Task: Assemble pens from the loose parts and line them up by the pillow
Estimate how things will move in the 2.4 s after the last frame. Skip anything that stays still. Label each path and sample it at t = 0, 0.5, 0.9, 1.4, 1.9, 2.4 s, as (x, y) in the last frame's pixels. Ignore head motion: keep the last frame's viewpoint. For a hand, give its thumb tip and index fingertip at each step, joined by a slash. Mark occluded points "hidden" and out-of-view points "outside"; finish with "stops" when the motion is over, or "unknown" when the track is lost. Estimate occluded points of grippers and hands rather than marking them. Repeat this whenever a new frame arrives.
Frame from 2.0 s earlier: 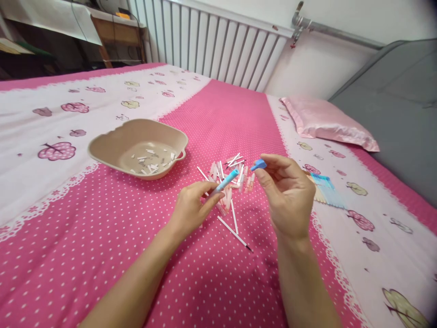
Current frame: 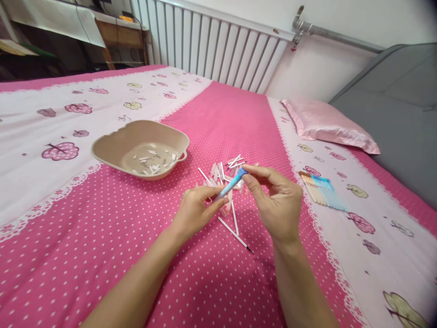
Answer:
light blue pen barrel: (223, 193) (222, 194) (223, 195) (214, 190) (208, 177) outside
blue pen cap: (242, 172) (242, 172) (241, 170) (227, 161) (209, 137) (235, 259)
left hand: (228, 199)/(230, 195) (229, 199)/(231, 197) (230, 201)/(232, 199) (224, 193)/(226, 192) (215, 182)/(217, 178) unknown
right hand: (246, 176)/(245, 166) (246, 176)/(245, 165) (246, 176)/(245, 164) (248, 173)/(251, 160) (194, 209)/(201, 198) unknown

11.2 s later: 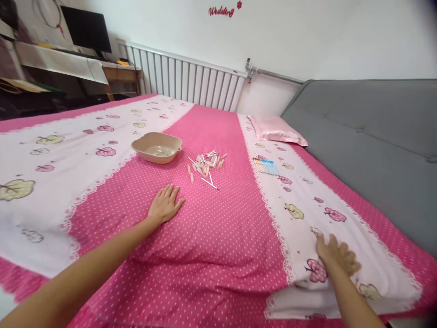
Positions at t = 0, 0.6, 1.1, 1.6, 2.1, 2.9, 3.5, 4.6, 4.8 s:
left hand: (183, 200)/(178, 188) (169, 247)/(167, 221) (169, 254)/(166, 223) unknown
right hand: (321, 233)/(333, 236) (316, 233)/(333, 236) (281, 233)/(292, 230) (284, 235)/(295, 232) (284, 235)/(294, 232) (283, 235)/(294, 233) (283, 235)/(293, 233) (254, 192)/(265, 189) (239, 174)/(244, 170)

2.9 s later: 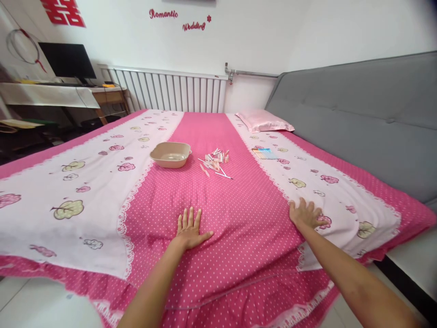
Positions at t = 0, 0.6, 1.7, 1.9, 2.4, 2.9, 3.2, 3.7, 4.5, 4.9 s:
pile of pink and white pen parts: (215, 160) (215, 160) (215, 160) (215, 160) (215, 160) (215, 164) (215, 166) (213, 169) (215, 167) (217, 165)
left hand: (213, 232)/(199, 210) (213, 231)/(198, 210) (212, 184)/(199, 179) (214, 180)/(203, 173) (218, 183)/(209, 177) (218, 183)/(209, 178) (219, 183)/(210, 178) (218, 185)/(210, 178) (220, 185)/(214, 178) (220, 185)/(216, 178)
right hand: (294, 200)/(301, 198) (294, 200)/(301, 198) (262, 173)/(270, 169) (246, 162)/(249, 159) unknown

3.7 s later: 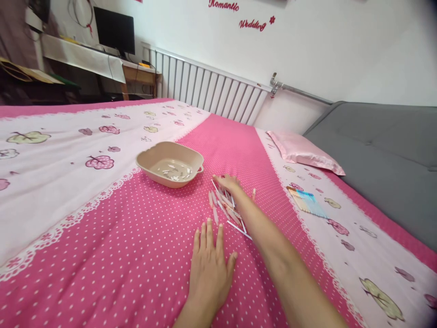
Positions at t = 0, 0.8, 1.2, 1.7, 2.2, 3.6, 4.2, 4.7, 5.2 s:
translucent pink pen barrel: hidden (220, 219) (220, 219) (220, 219) (220, 219) (219, 229) (213, 231) (225, 235) (226, 236)
white pen refill: hidden hidden hidden hidden hidden (247, 205) (274, 227) (283, 213) (264, 211)
pile of pink and white pen parts: (229, 204) (238, 215) stops
left hand: (233, 251)/(221, 226) (237, 253)/(229, 229) (237, 253)/(231, 231) (237, 253)/(232, 232) (236, 253)/(232, 233) (222, 233)/(224, 222) (220, 234)/(218, 226) (232, 242)/(232, 234) (232, 244)/(233, 232)
right hand: (213, 175)/(222, 175) (238, 204)/(234, 203) (266, 199)/(263, 193) (251, 203)/(247, 198) (264, 197)/(260, 195) (246, 207)/(243, 205) (270, 220)/(259, 216) (279, 214)/(268, 212) (264, 215)/(275, 182)

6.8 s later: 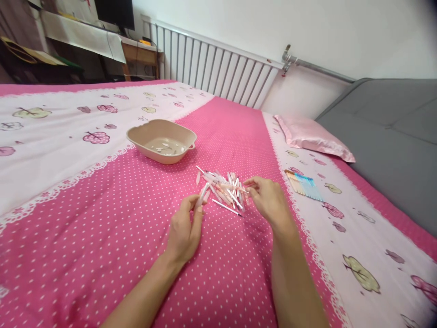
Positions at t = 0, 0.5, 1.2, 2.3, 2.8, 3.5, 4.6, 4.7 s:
white pen refill: hidden hidden hidden (239, 187) (247, 189) (250, 191) hidden hidden
right hand: (251, 189)/(244, 185) (243, 193)/(239, 194) (236, 198)/(233, 200) (248, 195)/(240, 195) (257, 198)/(251, 198) (222, 212)/(220, 209) (223, 203)/(230, 208) (224, 204)/(229, 207)

